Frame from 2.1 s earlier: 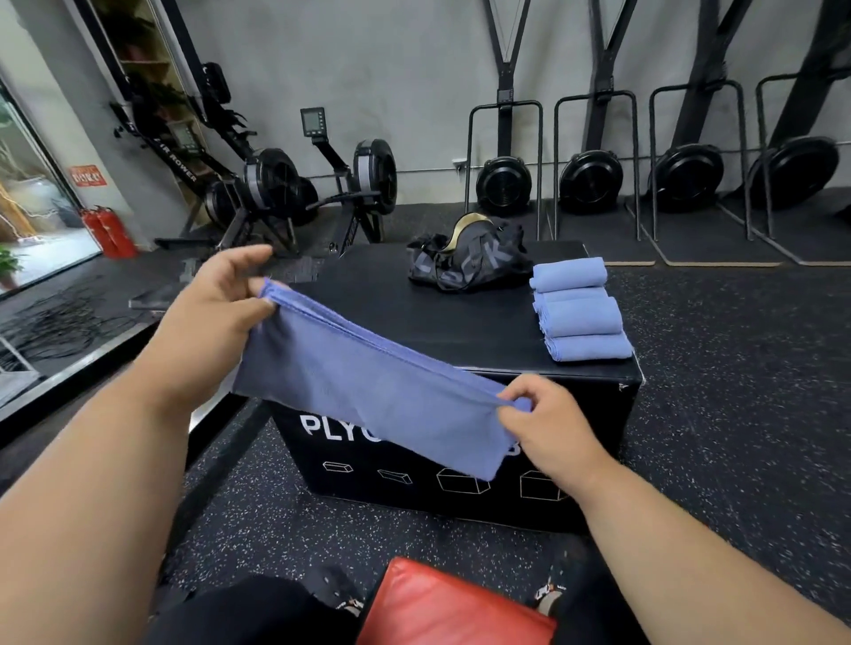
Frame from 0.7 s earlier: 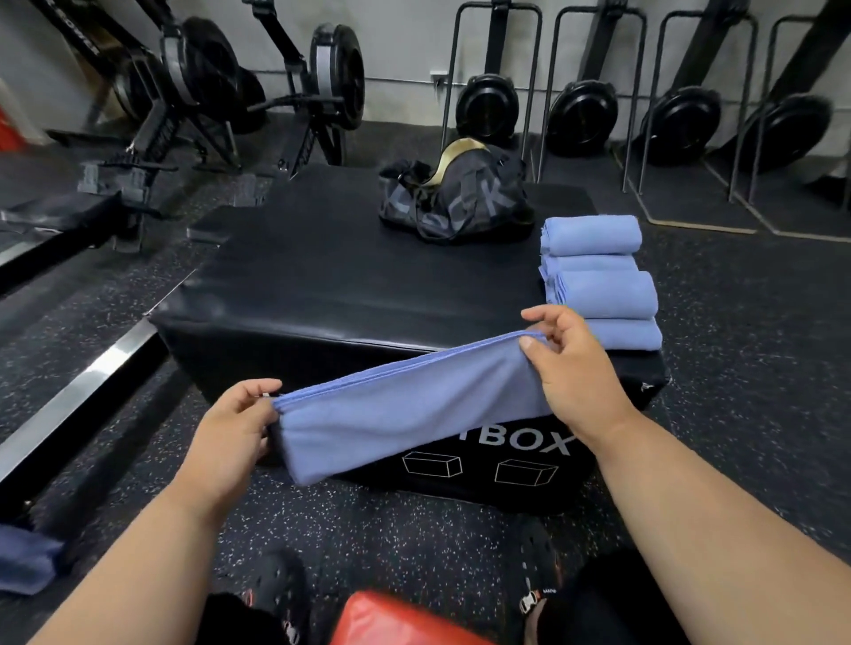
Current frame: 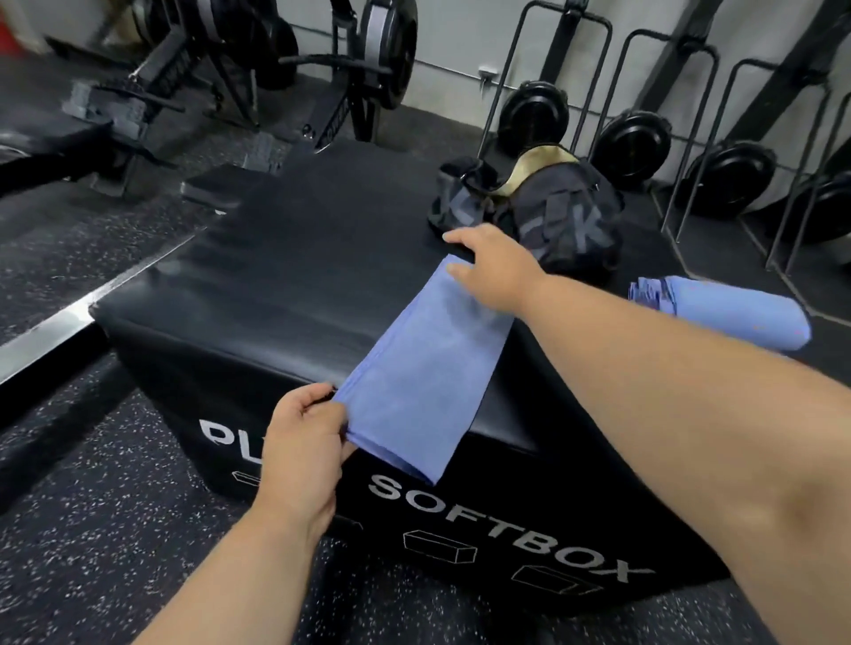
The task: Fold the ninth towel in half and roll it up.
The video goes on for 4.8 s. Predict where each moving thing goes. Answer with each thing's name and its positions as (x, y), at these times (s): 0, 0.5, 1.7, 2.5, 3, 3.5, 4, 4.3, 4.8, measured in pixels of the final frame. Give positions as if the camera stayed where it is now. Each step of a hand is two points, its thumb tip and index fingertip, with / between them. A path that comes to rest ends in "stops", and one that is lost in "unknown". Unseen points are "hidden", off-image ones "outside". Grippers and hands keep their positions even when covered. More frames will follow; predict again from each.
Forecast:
light blue towel: (428, 366) (420, 369) (405, 361) (447, 345) (474, 365) (426, 353) (412, 360) (413, 360) (420, 347)
left hand: (343, 415)/(340, 385) (336, 417)/(342, 393) (327, 378)/(326, 389) (328, 334)/(330, 313) (336, 346)/(325, 321) (377, 381)/(370, 355) (385, 399)/(356, 349) (382, 399)/(358, 347) (388, 397)/(364, 345)
right hand: (452, 268)/(449, 240) (438, 303)/(437, 277) (449, 269)/(468, 268) (581, 287)/(599, 293) (619, 258)/(625, 262) (430, 336)/(436, 300) (410, 337)/(420, 297) (459, 300)/(475, 273) (467, 271)/(450, 250)

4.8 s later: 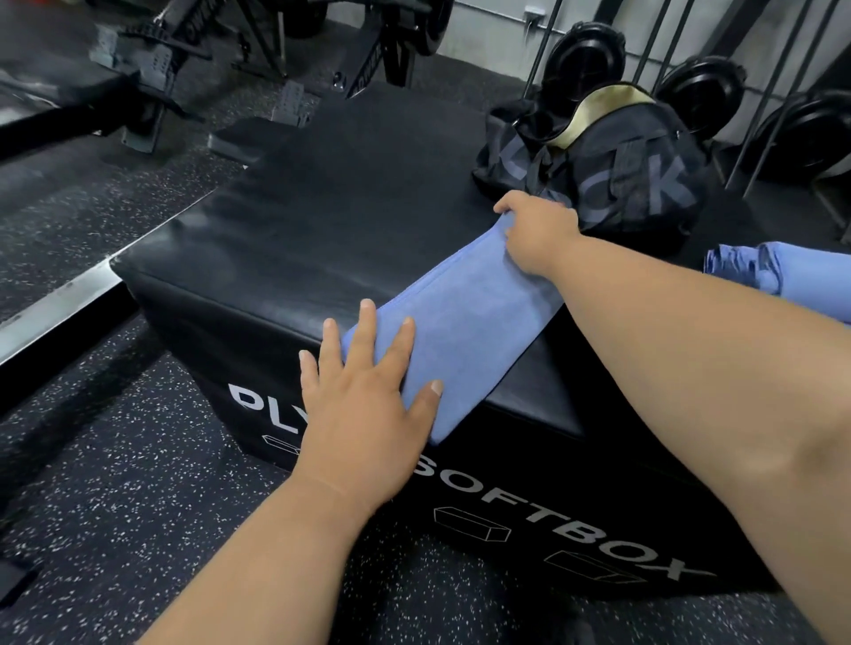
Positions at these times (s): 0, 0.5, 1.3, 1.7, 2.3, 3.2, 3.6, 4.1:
light blue towel: (465, 317) (474, 301) (478, 300) (480, 300) (509, 322) (521, 334) stops
left hand: (434, 373)/(407, 312) (461, 396)/(430, 335) (358, 389)/(374, 323) (380, 386)/(383, 341) (443, 377)/(434, 380) (466, 350)/(458, 331) (458, 358)/(455, 335) (461, 361)/(454, 335)
right hand: (519, 233)/(501, 208) (462, 328)/(468, 271) (459, 426)/(414, 380) (459, 393)/(444, 378) (547, 392)/(541, 393) (559, 366)/(555, 364) (564, 361)/(562, 358) (555, 369)/(562, 355)

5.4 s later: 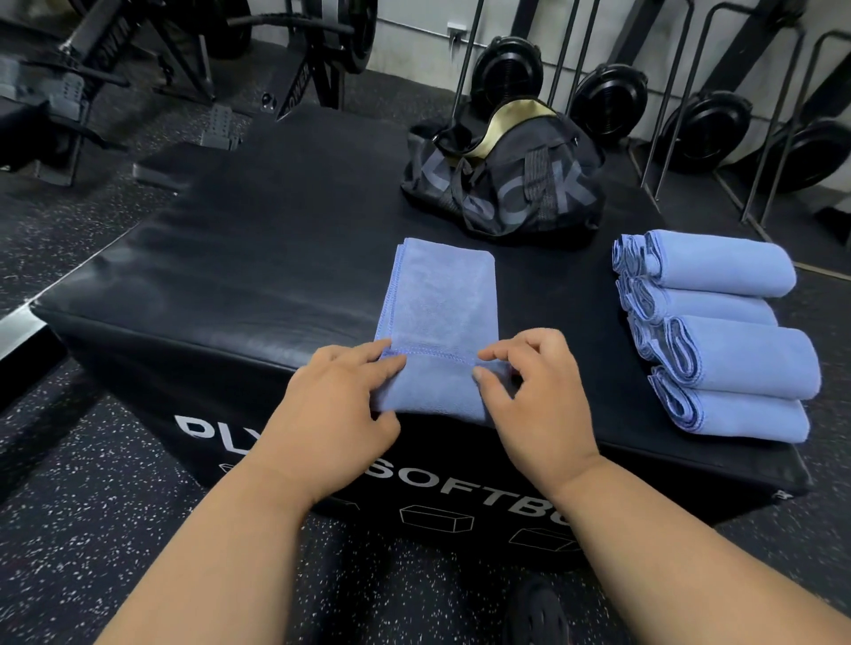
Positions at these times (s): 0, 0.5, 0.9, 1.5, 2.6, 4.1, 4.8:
light blue towel: (441, 332) (441, 327) (441, 337) (437, 333) (435, 332) (430, 363) (426, 361)
left hand: (389, 408)/(410, 352) (387, 386)/(405, 363) (394, 353)/(386, 375) (402, 350)/(382, 319) (393, 348)/(384, 310) (382, 336)/(375, 357) (386, 339)/(372, 311)
right hand: (480, 371)/(480, 357) (485, 406)/(471, 367) (502, 358)/(489, 340) (497, 342)/(496, 329) (495, 347)/(500, 334) (481, 356)/(470, 359) (476, 343)/(460, 321)

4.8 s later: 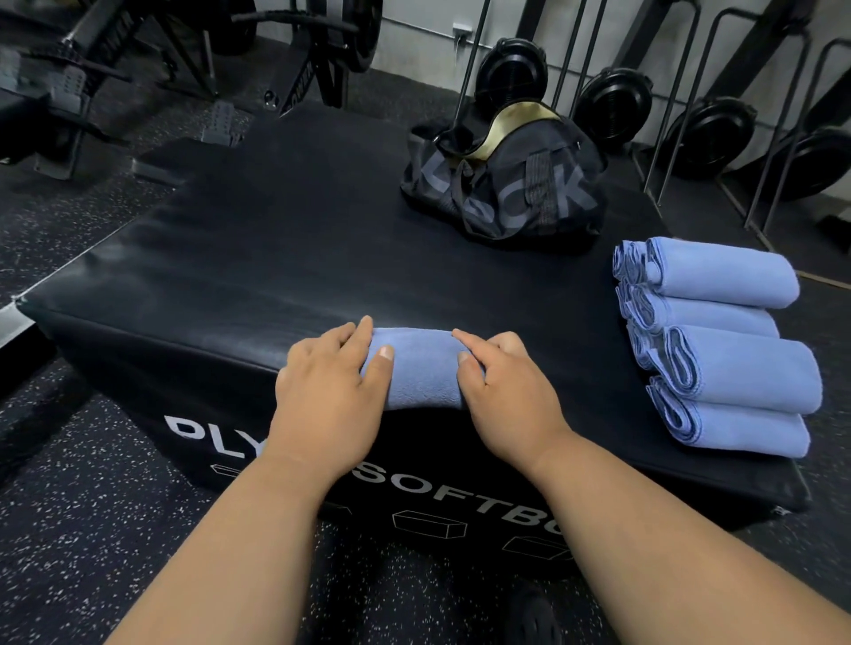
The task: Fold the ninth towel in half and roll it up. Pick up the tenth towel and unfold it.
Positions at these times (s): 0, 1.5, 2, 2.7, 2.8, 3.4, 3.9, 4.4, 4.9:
light blue towel: (420, 367) (565, 440) (670, 402) (707, 309) (706, 308) (706, 300) stops
left hand: (379, 344)/(366, 314) (556, 453)/(546, 426) (712, 402)/(679, 383) (743, 301)/(718, 312) (744, 298)/(714, 308) (600, 320)/(586, 329) (289, 453)/(294, 464) outside outside
right hand: (471, 349)/(455, 326) (675, 438)/(664, 386) (841, 418)/(845, 387) outside outside (763, 431)/(765, 404) (491, 492)/(475, 469) (87, 534)/(64, 520) outside

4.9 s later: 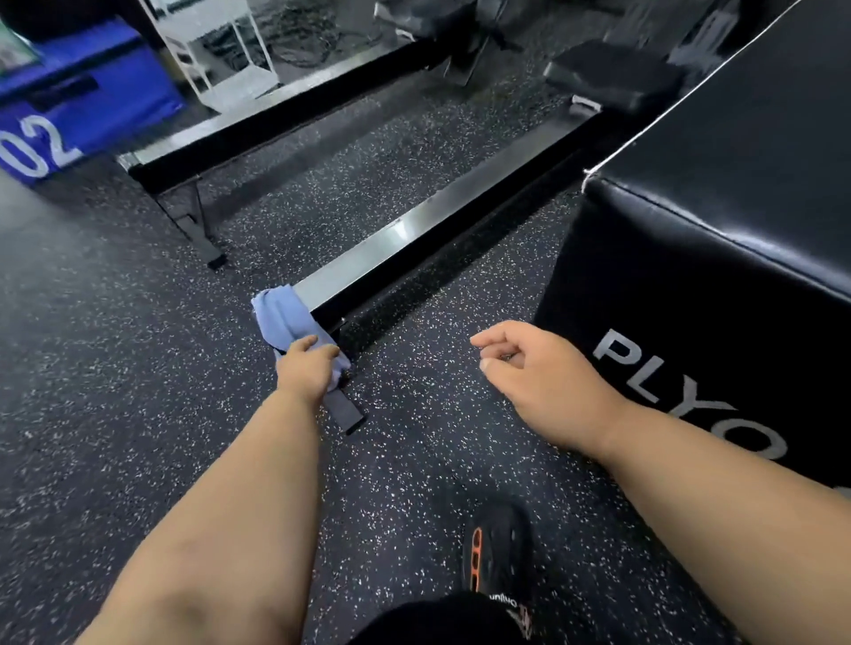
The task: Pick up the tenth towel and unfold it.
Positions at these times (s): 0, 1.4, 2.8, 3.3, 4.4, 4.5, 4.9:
light blue towel: (295, 330) outside hidden hidden hidden hidden hidden
right hand: (491, 358)/(473, 344) outside unknown

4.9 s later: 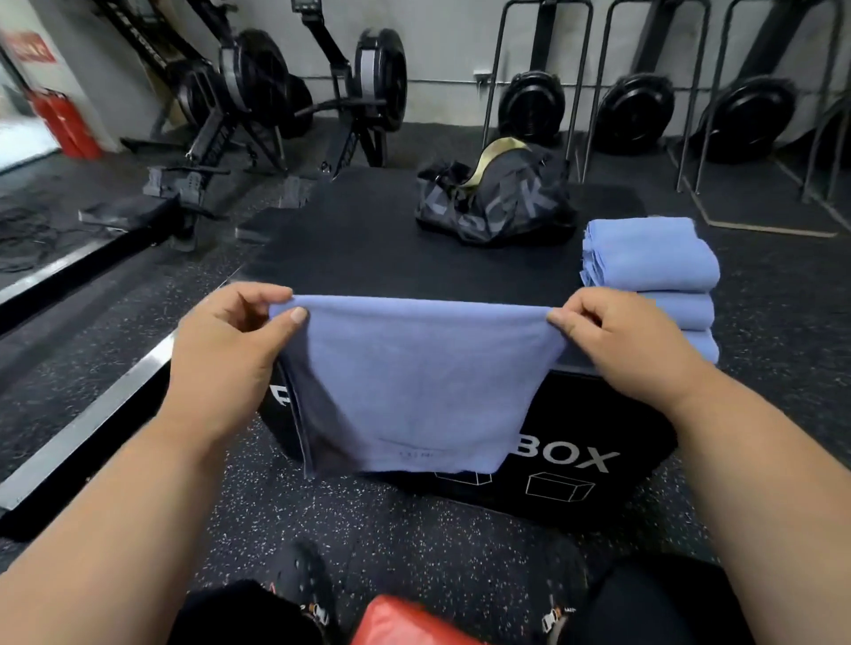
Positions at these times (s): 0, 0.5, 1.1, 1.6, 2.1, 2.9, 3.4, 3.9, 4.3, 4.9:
light blue towel: (415, 383) (428, 317) (425, 324) (424, 324) (425, 326) (439, 220) (443, 280) (441, 285) stops
left hand: (302, 311)/(293, 295) (345, 237)/(333, 228) (357, 362)/(348, 361) (356, 357)/(359, 370) (356, 349)/(359, 354) (364, 167)/(363, 171) (380, 272)/(378, 278) (366, 302)/(361, 305) (365, 314)/(359, 312) (358, 318)/(365, 309)
right hand: (553, 316)/(571, 339) (494, 238)/(498, 231) (510, 369)/(520, 374) (500, 377)/(509, 395) (509, 363)/(520, 375) (533, 177)/(521, 178) (512, 291)/(516, 296) (527, 317)/(529, 316) (527, 326)/(531, 326) (523, 331)/(527, 326)

